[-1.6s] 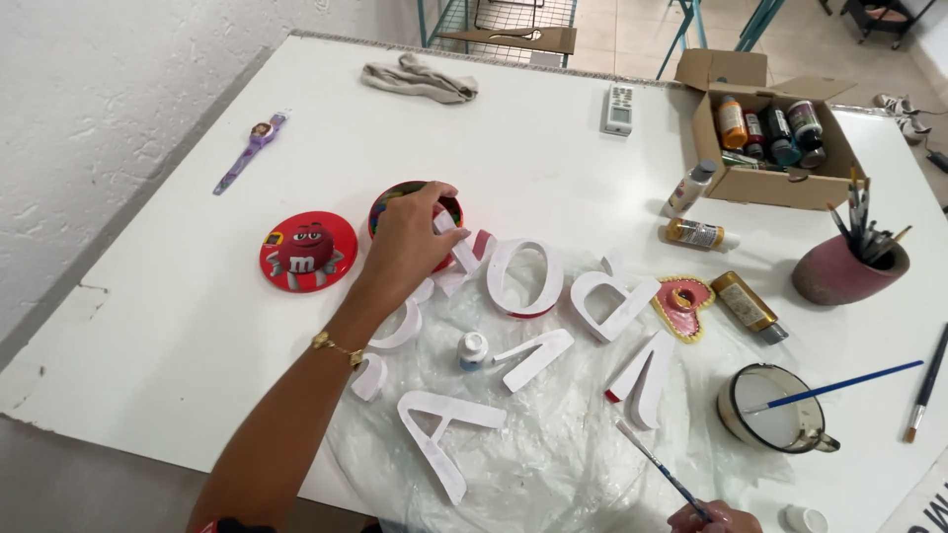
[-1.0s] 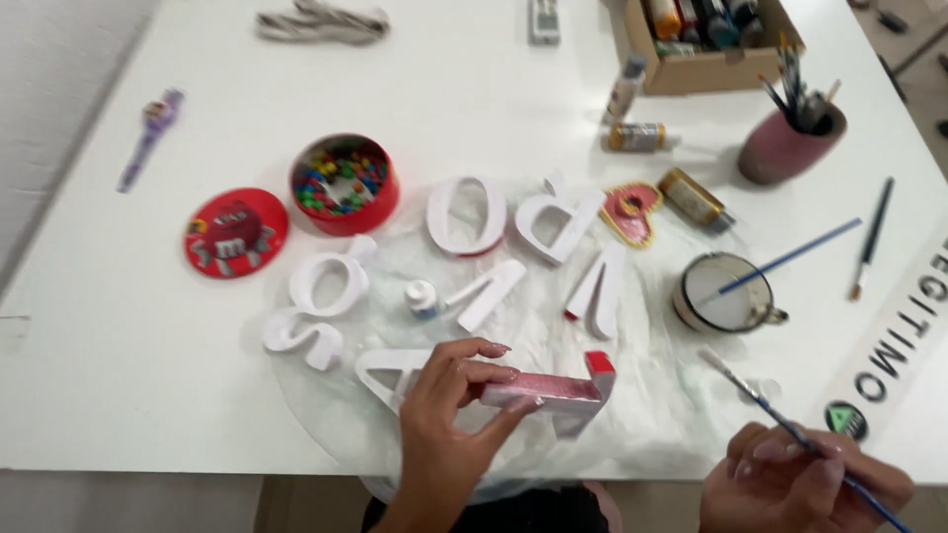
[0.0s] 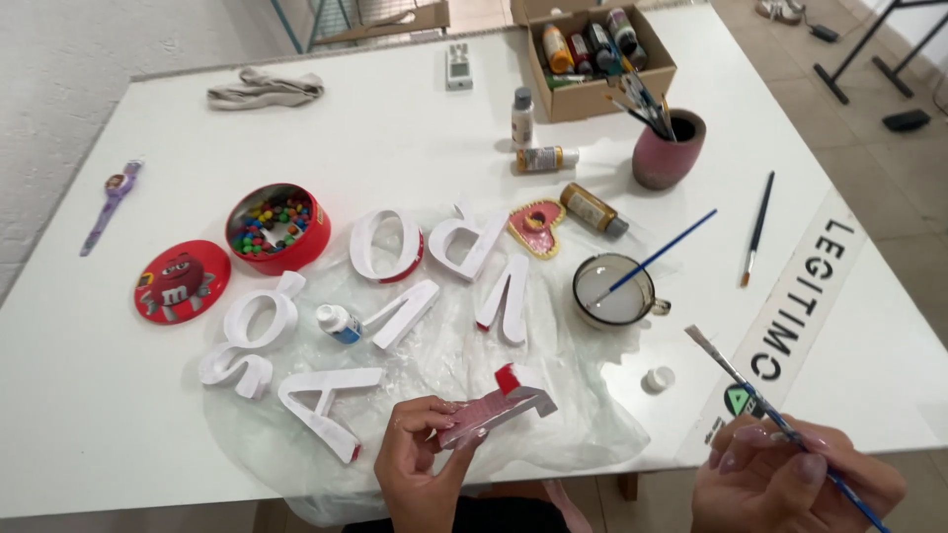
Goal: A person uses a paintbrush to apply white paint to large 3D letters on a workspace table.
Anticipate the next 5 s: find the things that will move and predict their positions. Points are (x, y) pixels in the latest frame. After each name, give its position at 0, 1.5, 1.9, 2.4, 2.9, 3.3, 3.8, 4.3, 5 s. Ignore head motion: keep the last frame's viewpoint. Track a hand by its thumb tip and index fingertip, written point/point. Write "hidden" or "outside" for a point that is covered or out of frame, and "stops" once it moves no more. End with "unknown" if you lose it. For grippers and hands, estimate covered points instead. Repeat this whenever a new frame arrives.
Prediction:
red and white 3D letter T: (496, 413) (472, 404) (452, 392) (444, 403) (444, 403) (444, 403) (444, 403) (439, 391) (482, 395)
paint-stained blue paintbrush: (788, 431) (643, 447) (640, 439) (578, 391) (400, 351) (408, 343) (602, 384) (581, 374) (560, 350)
left hand: (482, 431)/(454, 425) (443, 442)/(430, 403) (441, 432)/(426, 404) (347, 347)/(312, 290) (360, 352)/(344, 310) (357, 345)/(339, 307) (381, 422)/(365, 400) (422, 433)/(402, 404) (465, 441)/(446, 420)
right hand: (817, 438)/(817, 451) (655, 454)/(660, 454) (657, 449)/(660, 452) (595, 401)/(582, 382) (387, 350)/(383, 343) (400, 339)/(396, 336) (616, 394)/(610, 388) (561, 411)/(549, 391) (509, 371)/(525, 358)

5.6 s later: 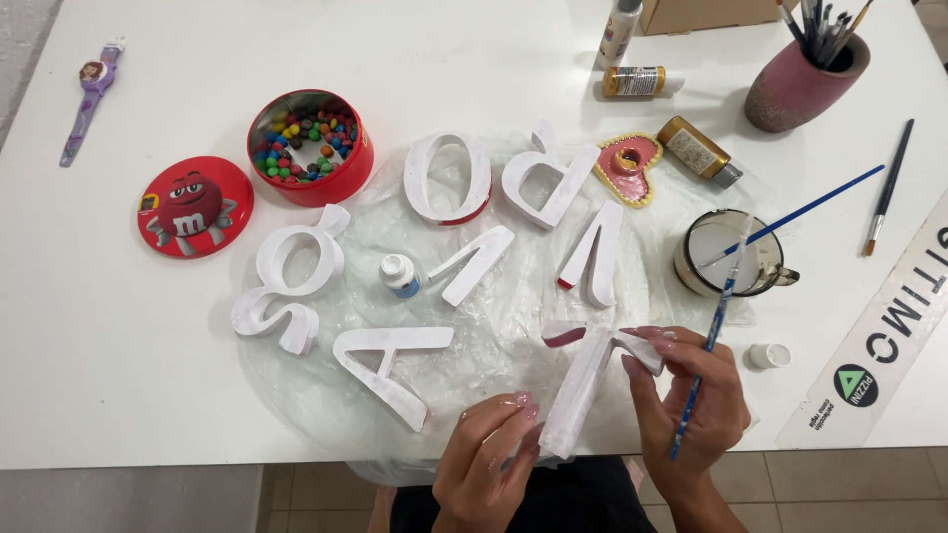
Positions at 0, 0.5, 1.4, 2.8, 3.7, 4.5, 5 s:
red and white 3D letter T: (582, 381) (622, 406) (568, 379) (575, 389) (558, 392) (551, 393) (550, 395)
paint-stained blue paintbrush: (713, 335) (659, 332) (782, 381) (653, 388) (610, 486) (608, 491) (613, 478)
left hand: (530, 408)/(531, 414) (561, 412)/(522, 364) (520, 402)/(525, 372) (529, 414)/(523, 393) (517, 436)/(493, 421) (528, 438)/(495, 428) (530, 431)/(500, 435)
right hand: (629, 356)/(665, 350) (611, 358)/(627, 338) (738, 372)/(738, 355) (612, 432)/(617, 414) (639, 505)/(625, 489) (643, 514)/(621, 495) (629, 499)/(620, 481)

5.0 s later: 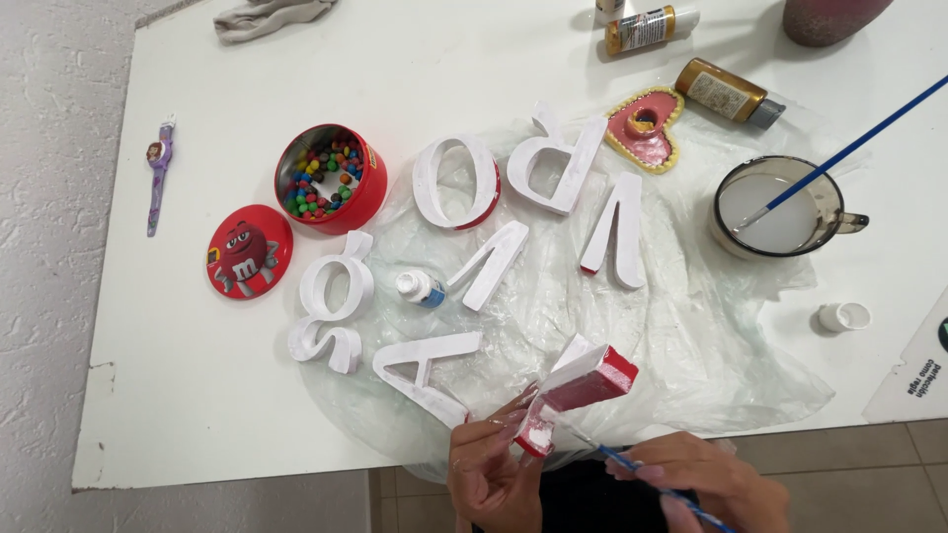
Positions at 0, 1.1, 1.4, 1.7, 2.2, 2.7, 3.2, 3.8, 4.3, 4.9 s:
red and white 3D letter T: (572, 388) (547, 390) (553, 391) (565, 383) (577, 390) (587, 393) (589, 390) (584, 386) stops
paint-stained blue paintbrush: (640, 471) (624, 487) (626, 481) (662, 481) (694, 493) (706, 495) (673, 505) (669, 511) (672, 515) (710, 498)
left hand: (553, 426)/(520, 434) (546, 428)/(509, 442) (554, 438)/(513, 440) (545, 428)/(510, 437) (555, 441)/(521, 441) (558, 447)/(530, 447) (563, 442)/(538, 446) (565, 443)/(532, 444) (557, 438)/(532, 444) (554, 435)/(534, 436)
right hand: (659, 491)/(647, 473) (646, 526)/(623, 503) (637, 513)/(621, 495) (685, 503)/(678, 496) (698, 498)/(669, 488) (743, 505)/(668, 489) (696, 521)/(669, 509) outside/(678, 529) outside/(686, 520) (720, 496)/(696, 492)

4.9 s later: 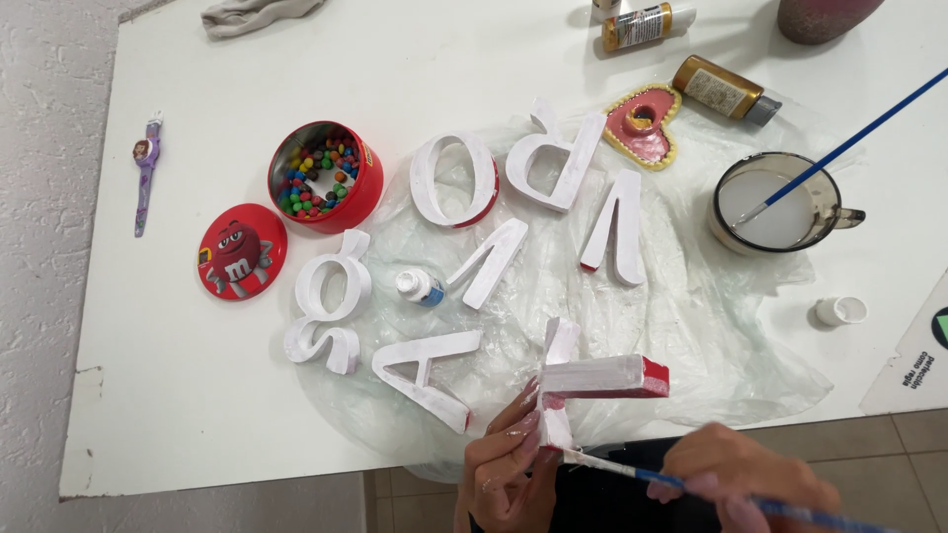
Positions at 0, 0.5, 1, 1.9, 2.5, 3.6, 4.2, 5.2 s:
red and white 3D letter T: (587, 378) (586, 381) (584, 381) (578, 381) (576, 381) (576, 374) (498, 430) (475, 423)
paint-stained blue paintbrush: (718, 495) (730, 431) (747, 491) (761, 450) (743, 481) (726, 480) (464, 278) (467, 352)
left hand: (559, 434)/(540, 435) (556, 436)/(540, 441) (558, 442)/(531, 437) (557, 434)/(535, 440) (559, 437)/(534, 439) (557, 431)/(532, 440) (467, 490)/(462, 472) (441, 483)/(434, 466)
right hand: (728, 492)/(705, 489) (701, 429)/(673, 430) (713, 471)/(679, 467) (722, 438)/(691, 439) (717, 462)/(686, 463) (706, 472)/(676, 465) (423, 288)/(423, 288) (442, 336)/(419, 324)

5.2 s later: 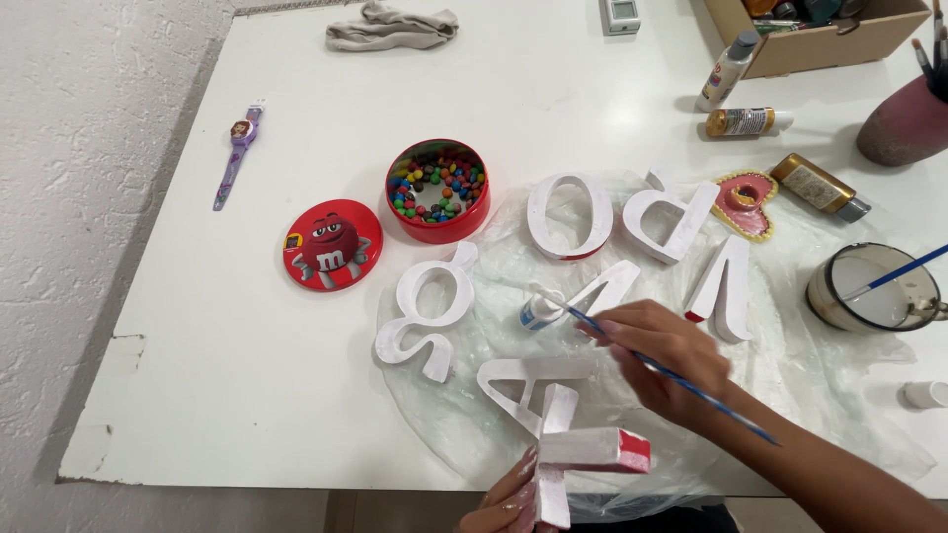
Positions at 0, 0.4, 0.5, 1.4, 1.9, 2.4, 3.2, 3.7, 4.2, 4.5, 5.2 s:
red and white 3D letter T: (578, 450) (626, 417) (645, 418) (632, 455) (457, 470) (515, 464) (646, 450) (624, 420) (719, 400) (729, 387) (728, 395)
paint-stained blue paintbrush: (652, 364) outside outside outside (608, 336) (558, 276) (920, 295) outside outside outside (913, 344)
small white paint bottle with blue label: (542, 309) (561, 329) (561, 329) (561, 329) (549, 333) (533, 297) (854, 302) outside outside hidden hidden
left hand: (536, 510)/(532, 490) (575, 476)/(581, 484) (615, 490)/(602, 479) (600, 476)/(589, 464) (497, 506)/(429, 507) unknown
right hand: (620, 346)/(599, 330) outside outside (867, 369)/(844, 383) (600, 351)/(595, 346) (542, 324)/(528, 277) unknown

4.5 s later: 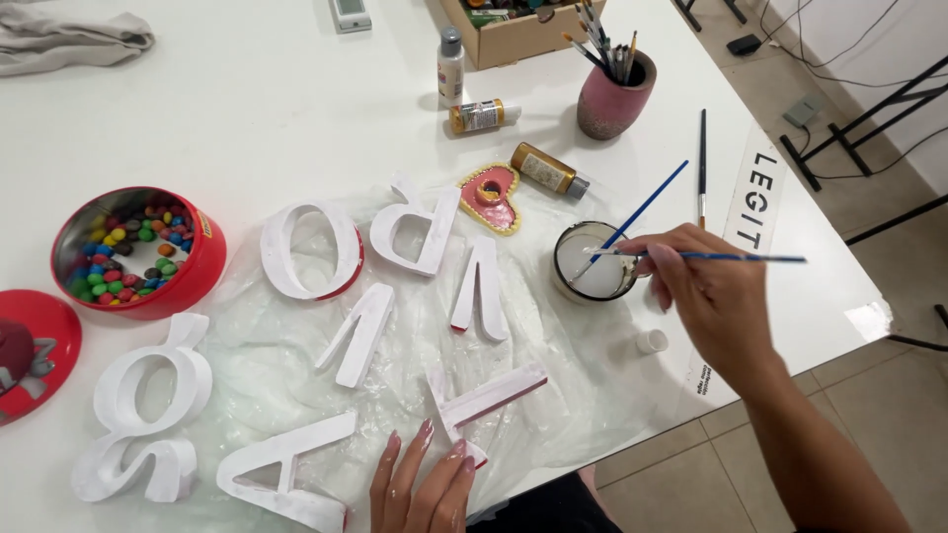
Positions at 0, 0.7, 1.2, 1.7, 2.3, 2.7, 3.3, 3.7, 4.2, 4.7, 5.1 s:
paint-stained blue paintbrush: (693, 255) (626, 306) (362, 432) (359, 444) (377, 431) (375, 436) (437, 415) (416, 418) (432, 396) (311, 444) (293, 467)
left hand: (472, 455)/(471, 466) outside outside outside outside outside outside outside outside outside outside
right hand: (660, 243)/(626, 247) (628, 300)/(610, 305) (315, 443)/(306, 446) (317, 448)/(308, 450) (335, 434)/(321, 435) (331, 437)/(320, 443) (394, 412)/(383, 428) (365, 418)/(355, 424) (385, 397)/(380, 412) (265, 456)/(249, 463) (245, 480)/(225, 484)

